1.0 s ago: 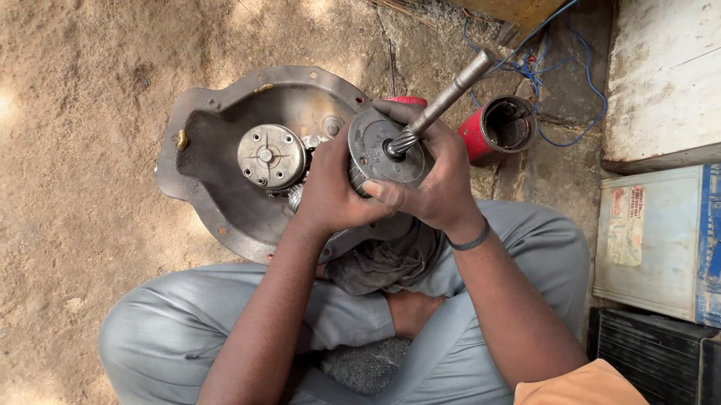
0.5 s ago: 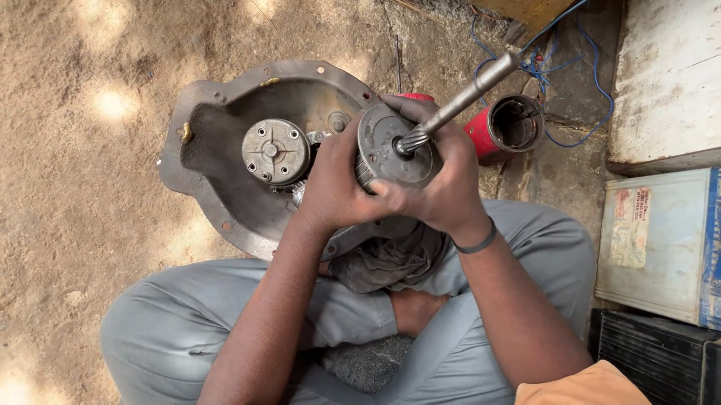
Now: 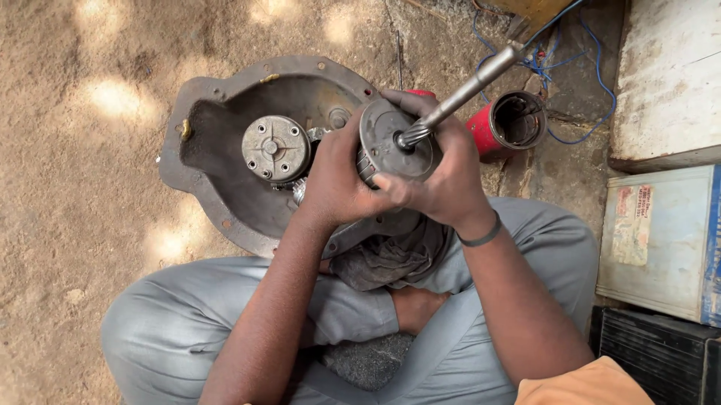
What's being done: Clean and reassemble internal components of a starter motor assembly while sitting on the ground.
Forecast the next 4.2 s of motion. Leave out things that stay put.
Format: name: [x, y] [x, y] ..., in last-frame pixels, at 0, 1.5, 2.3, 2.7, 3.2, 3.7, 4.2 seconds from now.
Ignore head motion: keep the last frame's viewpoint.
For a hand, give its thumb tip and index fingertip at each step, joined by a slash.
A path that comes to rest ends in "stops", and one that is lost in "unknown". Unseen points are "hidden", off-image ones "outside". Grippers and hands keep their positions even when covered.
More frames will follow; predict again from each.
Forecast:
copper-wound armature with splined shaft: [404, 141] [408, 129] [404, 141] [400, 154] [402, 165] [410, 164] [418, 153]
round grey metal bearing plate: [399, 141] [405, 130] [402, 139] [408, 140] [409, 145] [419, 139] [443, 114]
left hand: [407, 187]/[382, 105] [407, 180]/[388, 107] [396, 193]/[397, 133] [405, 194]/[401, 131] [402, 202]/[406, 135] [412, 194]/[414, 130] [428, 193]/[416, 133]
right hand: [380, 181]/[393, 101] [394, 160]/[398, 91] [399, 172]/[391, 103] [403, 169]/[394, 104] [413, 177]/[398, 106] [429, 170]/[407, 105] [454, 129]/[437, 79]

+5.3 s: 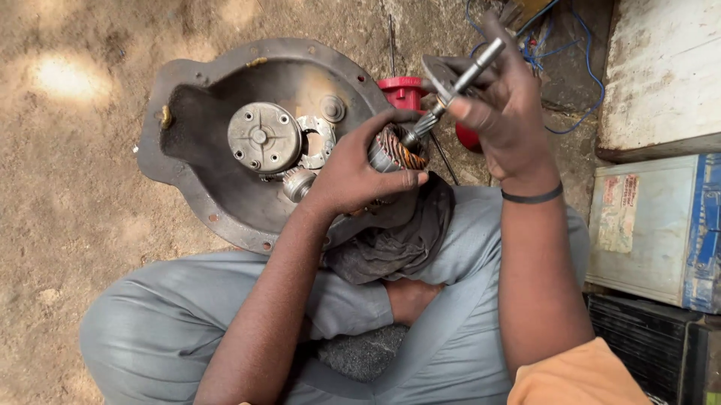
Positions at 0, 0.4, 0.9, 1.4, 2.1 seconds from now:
round grey metal bearing plate: [448, 90] [418, 108] [416, 110] [413, 113] [410, 113]
left hand: [421, 184]/[409, 116] [419, 176]/[401, 106] [418, 177]/[397, 110] [418, 174]/[398, 111] [418, 177]/[394, 105]
right hand: [453, 108]/[485, 18] [430, 117]/[446, 45] [423, 120]/[440, 50] [425, 116]/[433, 55] [420, 133]/[420, 59]

